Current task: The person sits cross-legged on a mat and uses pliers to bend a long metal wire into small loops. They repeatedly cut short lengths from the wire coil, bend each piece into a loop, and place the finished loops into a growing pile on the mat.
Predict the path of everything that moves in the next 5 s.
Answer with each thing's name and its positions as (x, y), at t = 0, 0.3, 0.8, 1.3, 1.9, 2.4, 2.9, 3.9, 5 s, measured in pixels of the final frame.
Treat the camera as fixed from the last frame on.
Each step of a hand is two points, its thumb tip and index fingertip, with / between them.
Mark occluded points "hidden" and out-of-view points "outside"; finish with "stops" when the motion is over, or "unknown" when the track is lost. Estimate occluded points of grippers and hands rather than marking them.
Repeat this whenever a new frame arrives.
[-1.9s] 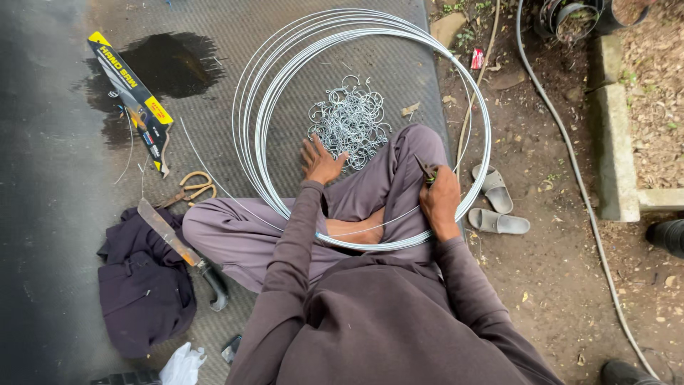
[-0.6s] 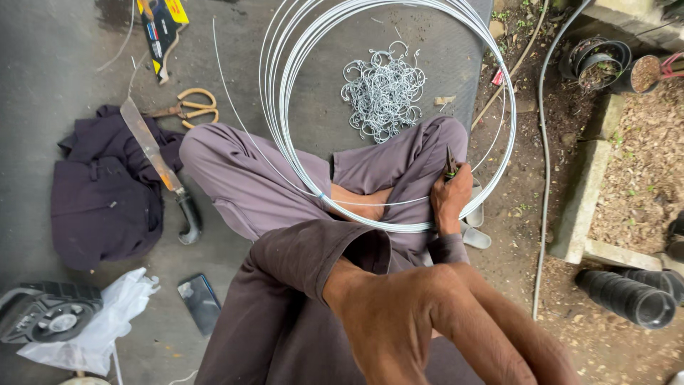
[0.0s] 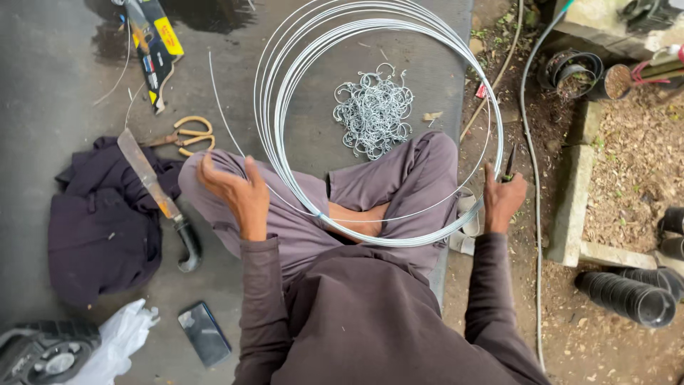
green and black pliers: (509, 171) (504, 170) (483, 201) (436, 235) (434, 205) (328, 185) (304, 177) (352, 165) (333, 126)
large coil of silver wire: (379, 120) (381, 121) (379, 127) (373, 140) (389, 157) (348, 154) (311, 148) (339, 160) (344, 156)
left hand: (251, 157)/(208, 149) (261, 147)/(222, 133) (224, 97)/(227, 83) (248, 3)/outside (332, 94)/(339, 79) (279, 119)/(282, 111) (265, 123)/(268, 115) (280, 112)/(282, 106) (278, 99)/(275, 104)
right hand: (484, 156)/(509, 171) (485, 164)/(499, 169) (468, 200)/(480, 199) (426, 240)/(434, 238) (421, 215)/(411, 216) (328, 210)/(315, 207) (303, 200)/(296, 197) (345, 198)/(353, 195) (317, 117)/(331, 111)

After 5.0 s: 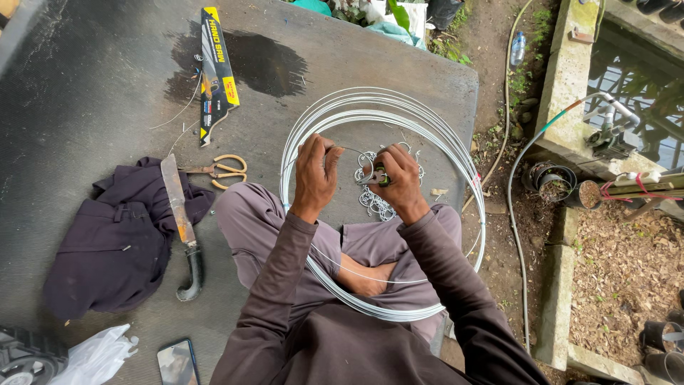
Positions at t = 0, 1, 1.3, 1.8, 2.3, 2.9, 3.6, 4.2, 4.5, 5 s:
green and black pliers: (376, 178) (366, 171) (358, 174) (354, 177) (349, 171) (341, 154) (349, 166) (344, 155) (341, 156) (341, 168)
large coil of silver wire: (383, 203) (384, 204) (396, 209) (406, 217) (401, 211) (387, 207) stops
left hand: (342, 148)/(333, 153) (336, 149)/(331, 174) (334, 150)/(330, 176) (325, 156)/(328, 182) (302, 162)/(307, 157) (309, 165)/(313, 160) (315, 158)/(308, 133) (309, 155)/(307, 133) (307, 156)/(304, 135) (303, 151)/(307, 138)
right hand: (364, 169)/(379, 165) (356, 158)/(368, 159) (347, 162)/(360, 162) (345, 174)/(358, 170) (341, 180)/(351, 165) (335, 165)/(347, 148) (348, 194)/(355, 176) (347, 162)/(343, 126) (343, 169)/(349, 143) (358, 189)/(360, 177)

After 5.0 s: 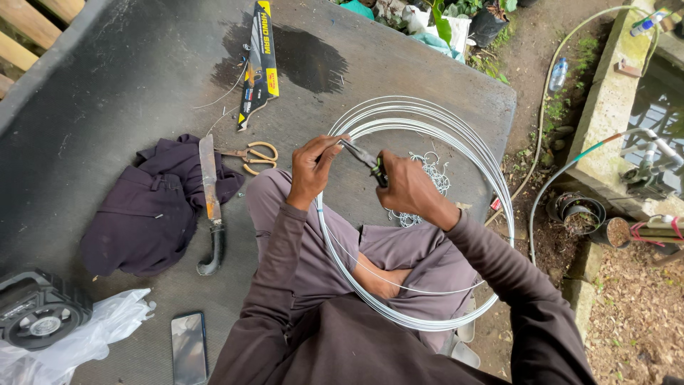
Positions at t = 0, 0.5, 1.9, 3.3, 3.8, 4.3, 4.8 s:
green and black pliers: (373, 166) (369, 183) (372, 164) (411, 167) (415, 162) (426, 157) (415, 155)
large coil of silver wire: (415, 213) (419, 216) (420, 217) (419, 185) (413, 180) (416, 183) (435, 219)
left hand: (341, 144)/(346, 131) (336, 152)/(345, 136) (341, 158)/(348, 142) (370, 169)/(373, 162) (384, 175)/(386, 170) (386, 181)/(388, 175) (373, 180)/(376, 175)
right hand: (387, 188)/(391, 177) (380, 207)/(372, 193) (390, 165)/(390, 159) (401, 154)/(388, 146) (414, 147)/(405, 154) (407, 154)/(411, 159) (390, 159)/(398, 153)

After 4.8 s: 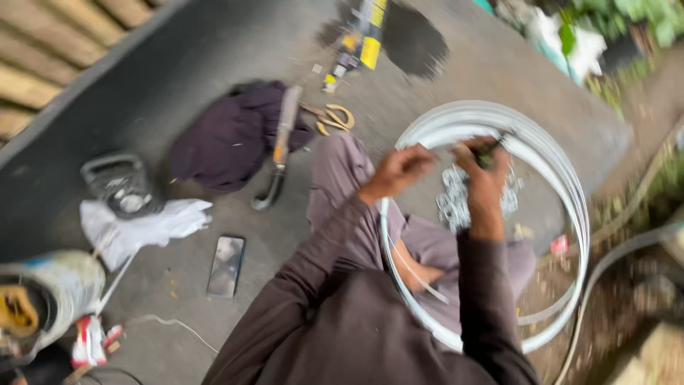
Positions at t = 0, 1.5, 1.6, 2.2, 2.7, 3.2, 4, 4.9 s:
green and black pliers: (491, 151) (368, 156) (369, 156) (370, 150) (436, 136) (480, 180) (505, 215) (517, 223)
small bent wire loop: (449, 153) (368, 135) (368, 135) (368, 130) (367, 110) (457, 155) (483, 195) (501, 203)
left hand: (438, 163)/(443, 160) (367, 123)/(384, 121) (367, 123)/(384, 121) (372, 121)/(384, 120) (348, 89)/(372, 93) (454, 135)/(468, 138) (489, 185)/(496, 176) (505, 210)/(516, 205)
right hand: (462, 148)/(473, 144) (385, 156)/(392, 137) (385, 156)/(392, 138) (389, 145)/(394, 140) (451, 140)/(457, 137) (465, 181)/(464, 175) (496, 218)/(508, 210) (520, 233)/(543, 221)

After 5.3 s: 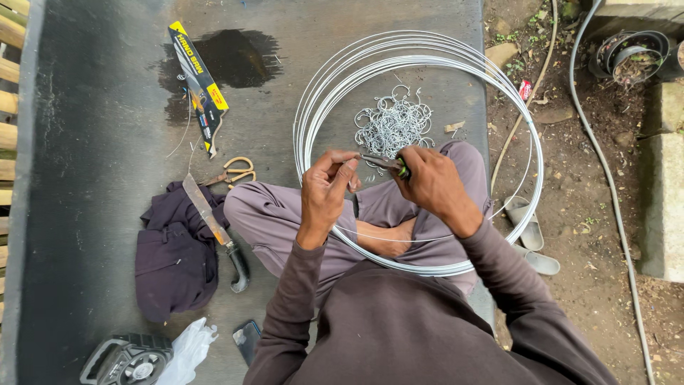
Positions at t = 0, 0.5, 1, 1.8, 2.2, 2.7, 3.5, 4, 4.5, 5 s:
green and black pliers: (392, 165) (417, 226) (404, 240) (398, 200) (396, 186) (403, 184) (402, 174) (421, 171) (388, 209) (330, 209)
large coil of silver wire: (418, 153) (418, 153) (418, 153) (418, 153) (418, 153) (418, 153) (418, 153) (418, 153) (414, 148) (402, 149)
small bent wire loop: (356, 159) (377, 210) (363, 202) (366, 173) (369, 177) (377, 175) (346, 161) hidden hidden hidden
left hand: (355, 162)/(359, 157) (371, 208)/(388, 203) (363, 204)/(367, 195) (362, 177)/(364, 165) (371, 156)/(362, 157) (376, 155)/(367, 170) (358, 157)/(366, 165) (330, 155)/(341, 144) (294, 167)/(287, 155) (292, 182)/(296, 170)
right hand: (391, 170)/(405, 163) (422, 251)/(439, 255) (409, 260)/(401, 271) (391, 220)/(388, 214) (381, 194)/(398, 189) (397, 176)/(410, 175) (384, 183)/(387, 180) (393, 175)/(395, 174) (376, 197)/(369, 203) (330, 214)/(323, 220)

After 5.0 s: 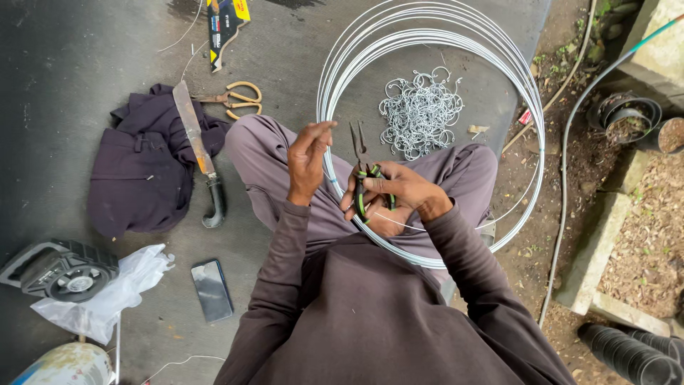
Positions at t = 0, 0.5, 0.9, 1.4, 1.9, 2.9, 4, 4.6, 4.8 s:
green and black pliers: (366, 178) (363, 182) (368, 182) (386, 179) (393, 165) (373, 159) (379, 162) (377, 155) (376, 154)
left hand: (327, 134)/(335, 122) (331, 142)/(336, 130) (337, 144)/(344, 131) (349, 153)/(347, 156) (350, 148)/(345, 157) (340, 137)/(334, 155) (347, 144)/(347, 164) (346, 163)/(349, 154) (349, 162)/(352, 156)
right hand: (366, 183)/(353, 186) (366, 186)/(356, 194) (374, 185)/(369, 200) (379, 206)/(384, 202) (389, 171)/(394, 163) (375, 157)/(377, 148) (381, 158)/(384, 151) (374, 161)/(381, 151) (373, 160)/(377, 148)

